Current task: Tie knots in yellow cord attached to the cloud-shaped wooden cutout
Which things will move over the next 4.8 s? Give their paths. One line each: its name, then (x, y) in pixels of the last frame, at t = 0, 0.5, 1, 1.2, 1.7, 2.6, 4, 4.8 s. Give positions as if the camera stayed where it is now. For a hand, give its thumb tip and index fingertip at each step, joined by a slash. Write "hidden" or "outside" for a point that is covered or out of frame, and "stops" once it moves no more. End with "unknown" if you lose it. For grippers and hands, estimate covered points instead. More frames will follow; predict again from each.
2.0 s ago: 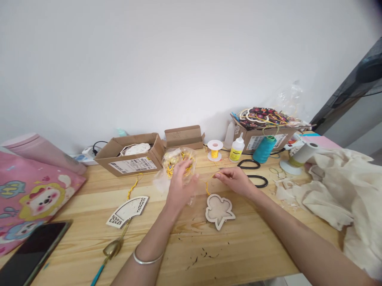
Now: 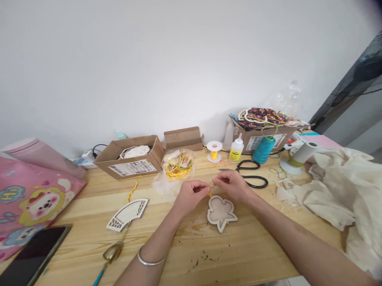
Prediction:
yellow cord: (211, 189) (212, 187) (209, 183) (211, 181) (211, 182) (213, 181) (208, 183) (207, 182)
cloud-shaped wooden cutout: (221, 212) (221, 211) (218, 207) (217, 206) (217, 206) (219, 206) stops
left hand: (210, 188)/(212, 189) (211, 188)/(212, 188) (205, 183)/(208, 183) (206, 183)/(208, 184) (207, 182)/(207, 182) (211, 183)/(212, 183) (207, 181)/(207, 181) (207, 183)/(205, 174)
right hand: (214, 180)/(215, 186) (214, 177)/(215, 183) (216, 183)/(211, 184) (215, 181)/(209, 182) (214, 182)/(208, 182) (215, 178)/(210, 178) (213, 183)/(211, 185) (211, 183)/(210, 185)

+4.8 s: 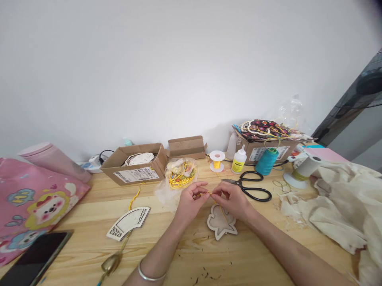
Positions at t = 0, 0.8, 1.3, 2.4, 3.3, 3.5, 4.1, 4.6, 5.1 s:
left hand: (210, 194)/(208, 184) (210, 195)/(208, 187) (212, 196)/(215, 196) stops
right hand: (214, 194)/(213, 196) (214, 195)/(212, 187) (215, 192)/(212, 195) (227, 179)/(225, 173) (219, 194)/(214, 197) (217, 196)/(214, 199) (215, 194)/(212, 196) stops

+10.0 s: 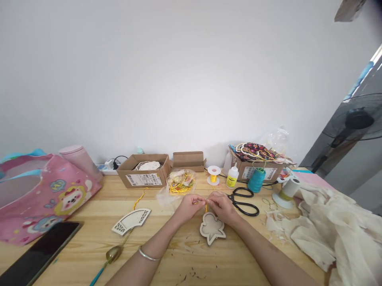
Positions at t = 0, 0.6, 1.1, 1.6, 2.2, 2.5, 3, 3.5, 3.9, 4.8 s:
right hand: (208, 200)/(209, 207) (208, 200)/(208, 203) (209, 199)/(207, 204) (208, 200)/(207, 204) (204, 201)/(204, 206) (206, 199)/(206, 205) (208, 200)/(207, 203) (205, 202)/(203, 203) (209, 198)/(208, 201) (207, 200)/(203, 198)

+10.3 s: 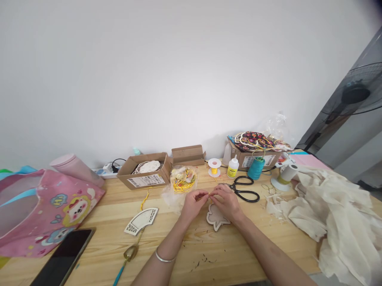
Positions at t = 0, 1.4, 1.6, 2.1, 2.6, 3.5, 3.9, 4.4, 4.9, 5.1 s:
left hand: (209, 196)/(210, 194) (208, 195)/(208, 195) (208, 195)/(207, 195) (207, 195)/(205, 195) (206, 194)/(205, 190) (208, 195)/(206, 186) (207, 195)/(206, 186) (209, 197)/(209, 188) (209, 198)/(210, 189) (208, 197)/(211, 192)

